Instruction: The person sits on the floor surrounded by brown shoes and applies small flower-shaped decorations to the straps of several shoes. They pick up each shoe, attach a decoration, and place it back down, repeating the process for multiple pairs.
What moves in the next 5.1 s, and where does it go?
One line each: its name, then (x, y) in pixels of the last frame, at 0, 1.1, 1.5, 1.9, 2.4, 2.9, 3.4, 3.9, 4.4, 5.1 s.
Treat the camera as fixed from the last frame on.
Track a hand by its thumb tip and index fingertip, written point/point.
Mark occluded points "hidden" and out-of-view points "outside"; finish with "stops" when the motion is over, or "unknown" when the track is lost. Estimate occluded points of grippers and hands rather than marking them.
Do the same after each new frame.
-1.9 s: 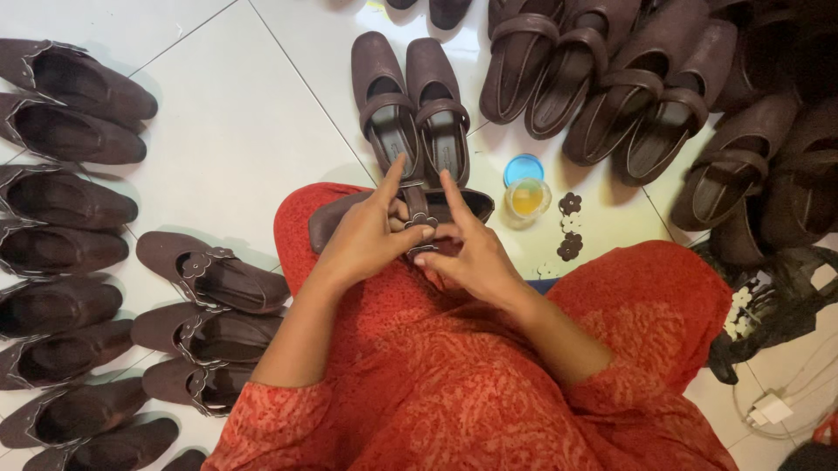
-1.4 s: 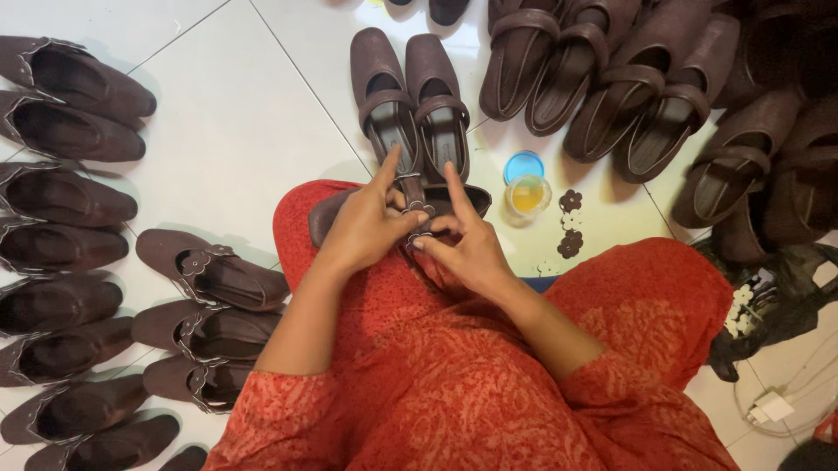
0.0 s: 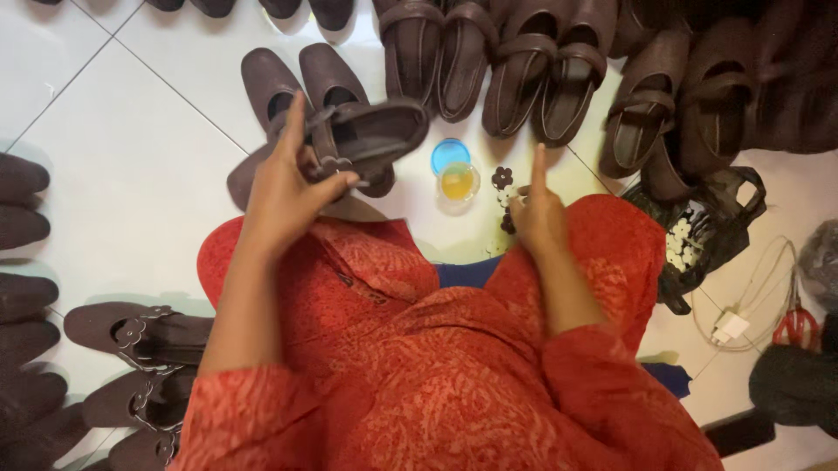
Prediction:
small brown flower decoration with white back: (508, 199) (452, 222) (417, 212) (411, 207) (407, 204) (421, 214) (427, 220) (427, 221) (419, 211) (402, 208)
left hand: (351, 185)/(291, 93) (452, 224)/(445, 206) (421, 210)/(421, 202) (414, 208)/(414, 197) (408, 204)/(410, 195) (417, 220)/(406, 191) (414, 227)/(396, 190) (411, 226)/(388, 190) (399, 216)/(376, 182) (385, 216)/(355, 173)
right hand: (514, 201)/(543, 144) (466, 227)/(492, 168) (443, 204)/(453, 173) (438, 204)/(453, 174) (451, 221)/(466, 203) (460, 232)/(444, 216) (454, 234)/(432, 214) (453, 241)/(430, 224) (444, 228)/(451, 160) (455, 213)/(496, 159)

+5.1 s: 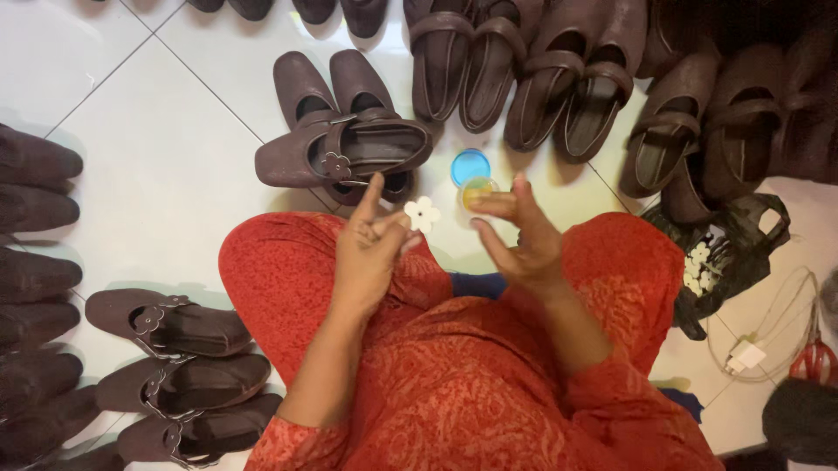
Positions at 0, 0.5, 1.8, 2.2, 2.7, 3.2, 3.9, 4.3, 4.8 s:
brown strap shoe with flower decorations: (343, 152) (343, 152) (323, 290) (328, 299) stops
small brown flower decoration with white back: (422, 215) (435, 237) (368, 277) (361, 292) stops
left hand: (404, 221)/(377, 178) (421, 233)/(401, 192) (294, 280)/(280, 246) (332, 296)/(295, 260) (333, 297)/(294, 261) (359, 304)/(293, 267) (360, 306)/(293, 267) (357, 305)/(292, 264) (348, 297)/(302, 257)
right hand: (473, 223)/(520, 172) (447, 236)/(486, 203) (388, 266)/(373, 195) (369, 277)/(356, 211) (370, 287)/(345, 210) (367, 290)/(344, 206) (363, 291)/(348, 205) (363, 292)/(350, 208) (373, 286)/(366, 213)

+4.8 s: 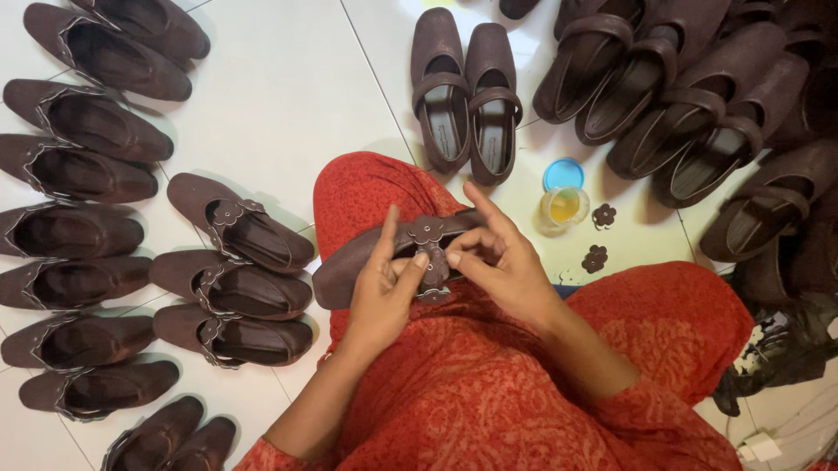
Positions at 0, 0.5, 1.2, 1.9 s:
small brown flower decoration with white back: (435, 266) (436, 276) (439, 286) hidden
left hand: (421, 260)/(387, 209) (431, 288)/(393, 220) (433, 292)/(398, 221) (425, 277)/(397, 211)
right hand: (454, 257)/(469, 187) (434, 275)/(457, 197) (473, 264)/(494, 195) (438, 259)/(423, 240)

